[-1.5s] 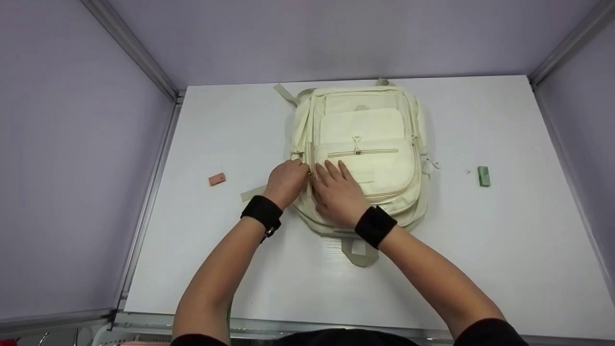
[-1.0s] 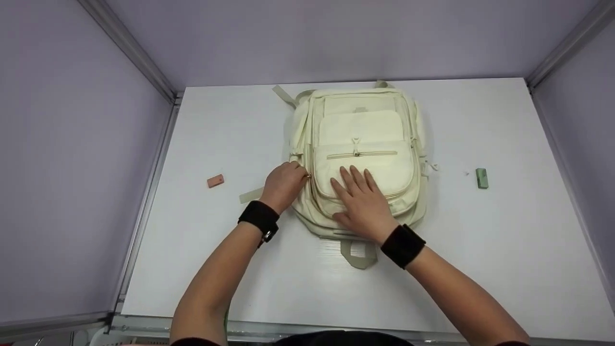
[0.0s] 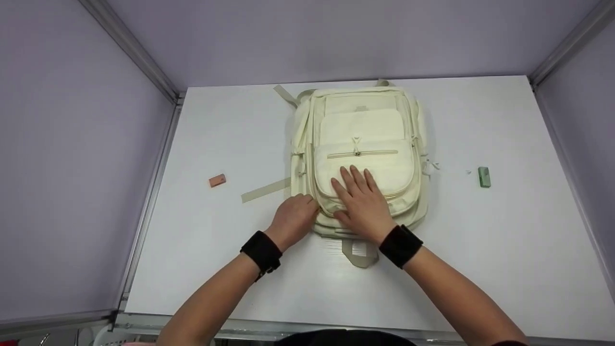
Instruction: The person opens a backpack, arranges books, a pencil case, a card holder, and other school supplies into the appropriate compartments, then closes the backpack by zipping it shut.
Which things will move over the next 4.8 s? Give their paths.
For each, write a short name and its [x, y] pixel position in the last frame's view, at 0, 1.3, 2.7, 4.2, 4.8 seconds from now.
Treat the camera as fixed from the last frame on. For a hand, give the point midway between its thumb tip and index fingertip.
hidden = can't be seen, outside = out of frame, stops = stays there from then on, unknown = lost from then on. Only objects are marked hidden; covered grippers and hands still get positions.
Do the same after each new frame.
left hand: [316, 206] [319, 214] [359, 219] [385, 221] [380, 211]
right hand: [335, 194] [372, 198] [385, 196] [394, 220] [397, 216]

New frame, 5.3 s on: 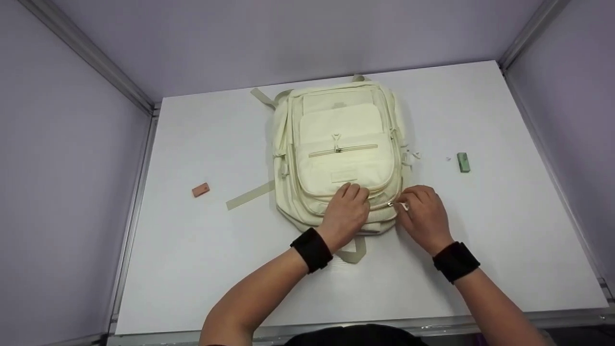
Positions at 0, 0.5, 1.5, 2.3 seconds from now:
left hand: [361, 204] [366, 203] [395, 191] [394, 188]
right hand: [396, 201] [403, 191] [403, 192] [406, 171]

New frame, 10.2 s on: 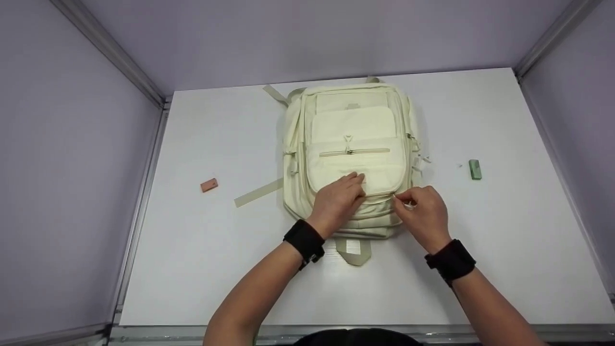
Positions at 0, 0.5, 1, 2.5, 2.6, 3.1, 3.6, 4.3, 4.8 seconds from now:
left hand: [364, 194] [363, 194] [347, 194] [331, 194] [332, 194] [336, 194] [329, 197] [313, 195] [312, 194]
right hand: [396, 198] [373, 203] [372, 202] [338, 201] [338, 201] [341, 197] [349, 192] [349, 193] [335, 191]

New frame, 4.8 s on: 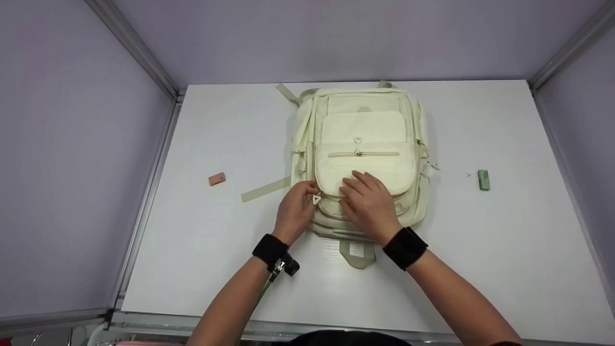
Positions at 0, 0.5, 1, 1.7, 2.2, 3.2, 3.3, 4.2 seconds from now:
left hand: [318, 193] [316, 195] [311, 184] [308, 162] [310, 149] [327, 178] [330, 185] [331, 166]
right hand: [342, 192] [331, 189] [332, 190] [332, 191] [333, 192] [331, 192] [331, 192] [391, 170]

